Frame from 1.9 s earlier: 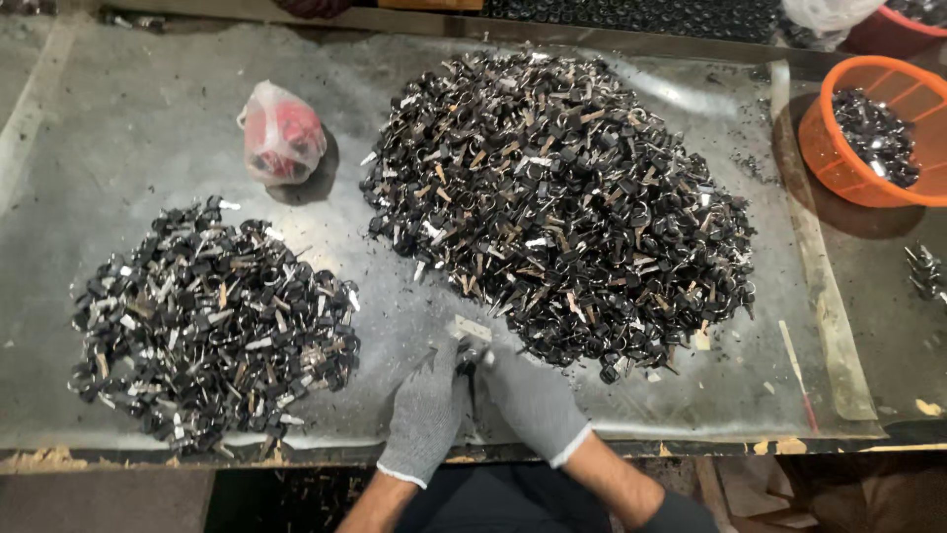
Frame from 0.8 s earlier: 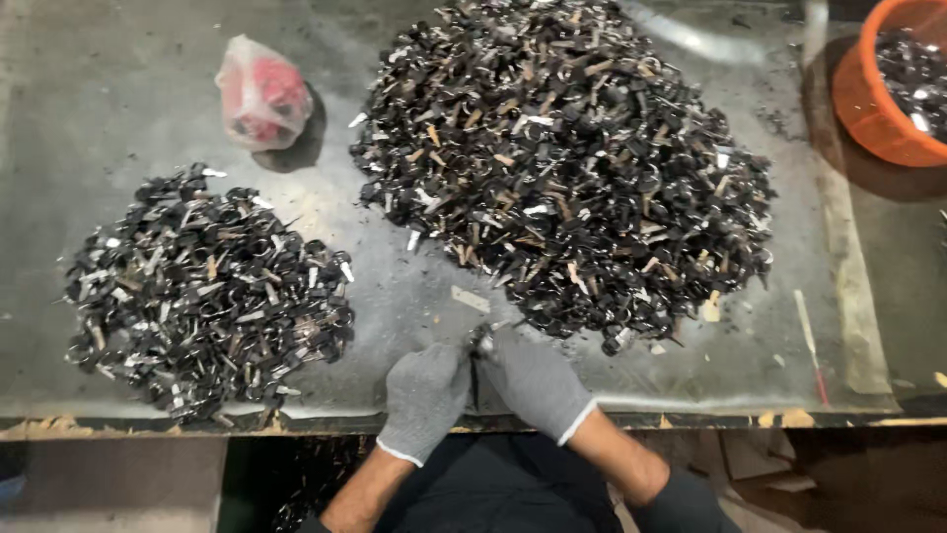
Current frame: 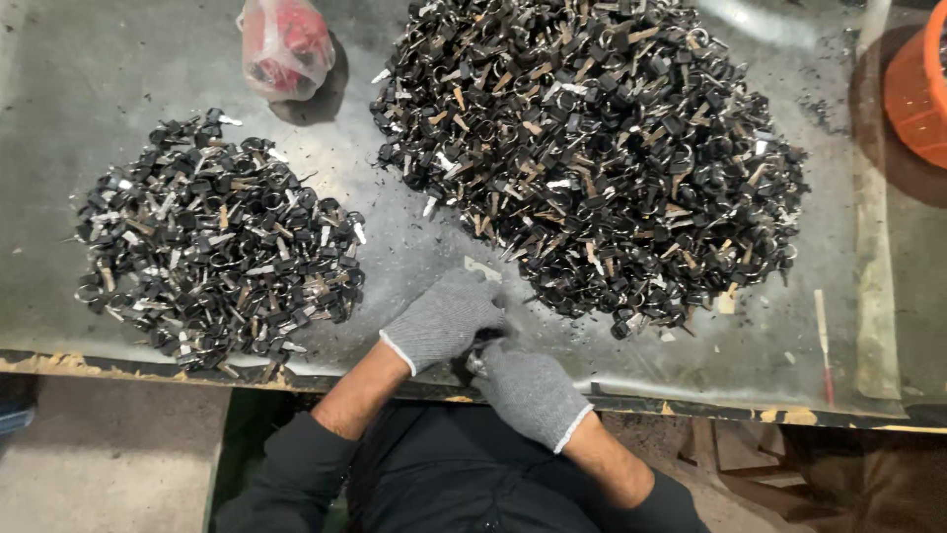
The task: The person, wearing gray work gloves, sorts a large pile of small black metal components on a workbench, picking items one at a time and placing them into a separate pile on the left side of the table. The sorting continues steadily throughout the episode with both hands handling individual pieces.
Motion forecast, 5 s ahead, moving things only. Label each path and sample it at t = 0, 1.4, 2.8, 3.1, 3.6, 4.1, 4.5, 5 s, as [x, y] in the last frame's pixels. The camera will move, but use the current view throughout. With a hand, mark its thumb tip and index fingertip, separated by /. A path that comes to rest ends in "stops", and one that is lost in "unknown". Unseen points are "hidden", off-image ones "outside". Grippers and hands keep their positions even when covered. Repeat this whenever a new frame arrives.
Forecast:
small metal hand cutter: [476, 363] [512, 316] [486, 313] [480, 329] [498, 334] [489, 325] [488, 325] [503, 331]
black-headed keys on a ring: [485, 336] [484, 299] [473, 298] [470, 300] [476, 308] [482, 316] hidden hidden
left hand: [488, 329]/[502, 329] [473, 332]/[475, 296] [464, 331]/[462, 301] [461, 338]/[475, 307] [467, 332]/[456, 330] [467, 331]/[464, 328] [428, 247]/[417, 222] [492, 321]/[500, 306]
right hand: [479, 379]/[496, 357] [506, 342]/[509, 318] [491, 339]/[501, 315] [497, 340]/[500, 307] [498, 347]/[502, 309] [482, 330]/[494, 299] [478, 338]/[500, 322] [502, 348]/[509, 335]

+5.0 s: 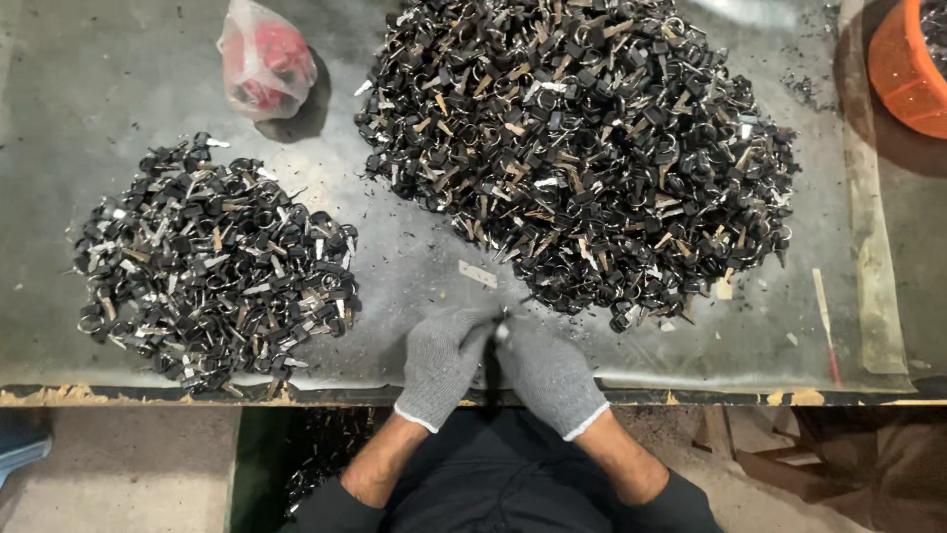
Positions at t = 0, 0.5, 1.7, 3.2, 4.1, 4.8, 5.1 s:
small metal hand cutter: [502, 332] [492, 326] [483, 318] [486, 328] [515, 330] [487, 316] [491, 325]
black-headed keys on a ring: [502, 314] [473, 306] [478, 311] [466, 305] stops
left hand: [488, 324]/[495, 308] [461, 328]/[462, 306] [460, 334]/[467, 311] [463, 341]/[460, 336] [455, 322]/[452, 298] [465, 335]/[469, 317] [464, 330]/[465, 312]
right hand: [502, 349]/[507, 336] [491, 342]/[495, 309] [489, 331]/[502, 315] [474, 354]/[477, 326] [509, 340]/[526, 332] [489, 340]/[496, 316] [511, 332]/[515, 316]

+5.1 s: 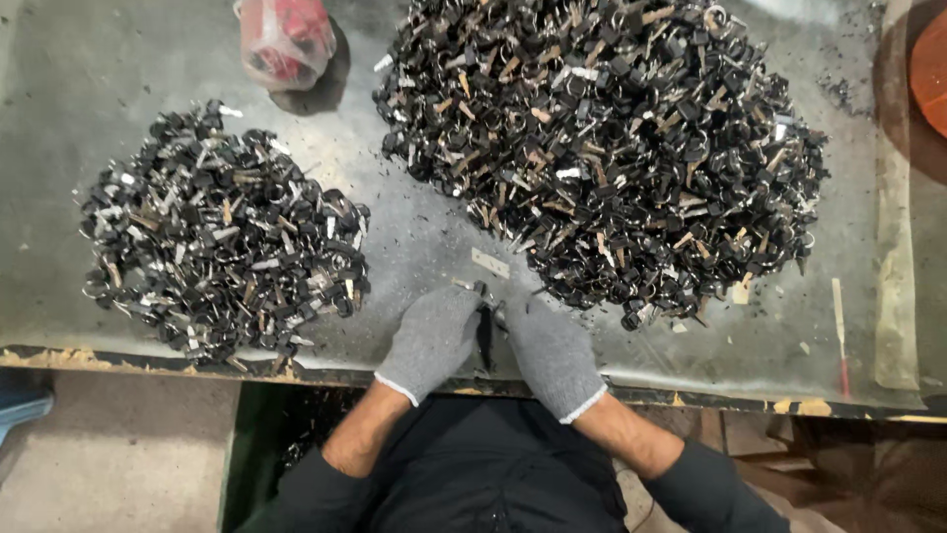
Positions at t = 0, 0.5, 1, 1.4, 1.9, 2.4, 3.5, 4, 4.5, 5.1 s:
small metal hand cutter: [500, 314] [509, 309] [504, 313] [493, 305] [494, 318] [500, 312] [527, 341] [542, 349] [509, 329] [501, 320]
black-headed keys on a ring: hidden hidden hidden hidden hidden hidden [513, 331] [518, 339] [480, 306] [485, 300]
left hand: [473, 318]/[475, 300] [472, 322]/[479, 301] [471, 333]/[478, 305] [471, 326]/[480, 286] [471, 328]/[470, 309] [475, 328]/[466, 328] [502, 347]/[508, 327] [503, 370]/[509, 349] [485, 320]/[477, 300] [478, 327]/[476, 314]
right hand: [520, 322]/[526, 307] [508, 327]/[504, 290] [503, 325]/[512, 278] [508, 335]/[504, 284] [497, 323]/[502, 290] [490, 334]/[500, 309] [513, 357]/[516, 308] [524, 368]/[512, 343] [506, 346]/[522, 331] [499, 335]/[508, 291]

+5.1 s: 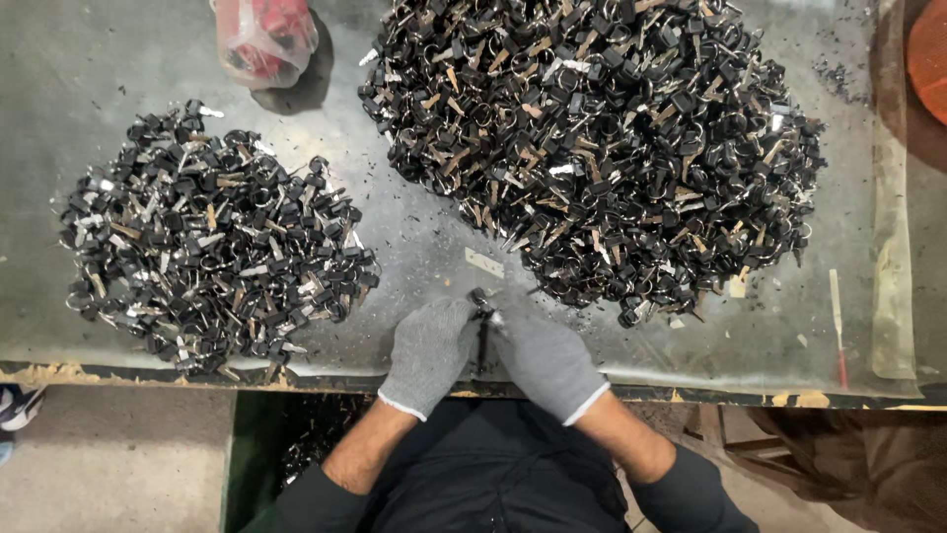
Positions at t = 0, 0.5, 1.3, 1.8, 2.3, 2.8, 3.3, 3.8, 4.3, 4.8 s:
small metal hand cutter: [496, 318] [491, 308] [481, 314] [495, 329] [494, 321] [478, 358] [491, 320] [490, 306] [492, 312] [492, 318]
left hand: [473, 326]/[471, 313] [471, 321]/[472, 311] [463, 326]/[474, 300] [469, 327]/[455, 329] [475, 334]/[468, 338] [491, 306]/[495, 288] [468, 320]/[464, 309] [467, 316]/[461, 305] [467, 322]/[464, 312] [467, 317]/[461, 286]
right hand: [494, 335]/[503, 289] [499, 319]/[513, 309] [487, 330]/[501, 315] [488, 345]/[515, 294] [503, 334]/[506, 316] [472, 374]/[486, 350] [484, 333]/[498, 293] [505, 317]/[507, 301] [507, 320]/[517, 308] [489, 334]/[497, 289]

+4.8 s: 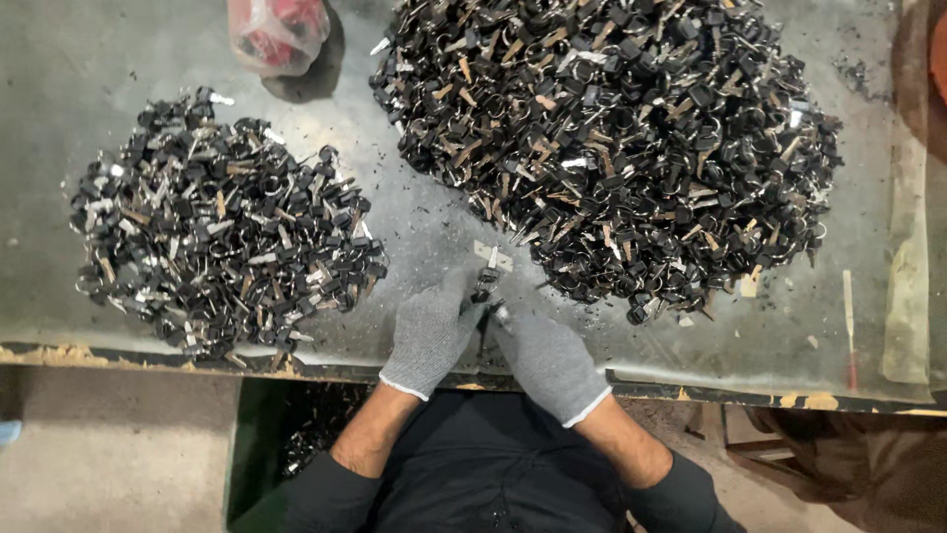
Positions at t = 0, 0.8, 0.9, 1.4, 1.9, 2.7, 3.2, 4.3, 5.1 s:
small metal hand cutter: [500, 312] [494, 299] [498, 296] [504, 291] [492, 307] [495, 308] [499, 298] [500, 297] [516, 311]
smaller heap of black keys: [223, 227] [223, 227] [223, 227] [223, 227] [223, 227] [223, 227] [223, 227] [223, 227] [196, 222]
left hand: [475, 311]/[470, 279] [476, 310]/[479, 294] [477, 309]/[479, 292] [477, 307]/[476, 282] [470, 316]/[477, 283] [475, 318]/[472, 310] [477, 312]/[470, 309] [477, 308]/[470, 308] [391, 289]/[350, 246]
right hand: [497, 328]/[506, 283] [497, 318]/[511, 292] [497, 317]/[507, 295] [490, 304]/[500, 282] [505, 313]/[506, 281] [508, 319]/[511, 299] [499, 311]/[510, 301] [501, 307]/[521, 285] [505, 324]/[518, 301]

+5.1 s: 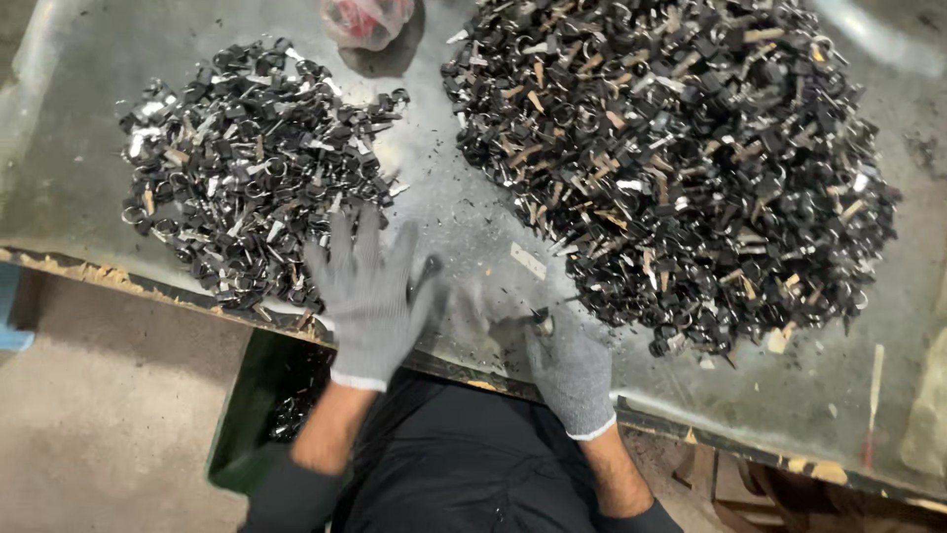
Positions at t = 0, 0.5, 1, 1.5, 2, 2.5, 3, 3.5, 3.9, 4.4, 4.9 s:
small metal hand cutter: [543, 321] [541, 333] [537, 332] [541, 328] [541, 326] [539, 322] [537, 326] [582, 339] [572, 331] [579, 332] [579, 338]
smaller heap of black keys: [259, 175] [258, 150] [281, 143] [293, 141] [265, 138] [256, 134] [267, 138] [285, 144] stops
handful of black keys: hidden hidden hidden hidden hidden hidden hidden [593, 169] [579, 215] [565, 254] [544, 278]
left hand: [427, 275]/[396, 227] [338, 228]/[226, 174] [222, 122]/[130, 96] [235, 56]/[179, 33] [434, 159]/[422, 132] [426, 111]/[384, 51] [415, 166]/[381, 114] [634, 219]/[634, 181] [617, 255]/[600, 210] [572, 269]/[571, 244] [507, 253]/[508, 232]
right hand: [529, 332]/[547, 311] [527, 335]/[546, 315] [523, 336]/[538, 326] [527, 332]/[540, 323] [523, 328]/[539, 318] [520, 330]/[537, 323] [519, 335]/[537, 312] [560, 329]/[574, 329] [551, 324]/[575, 309] [555, 325]/[571, 313] [552, 327]/[573, 317]

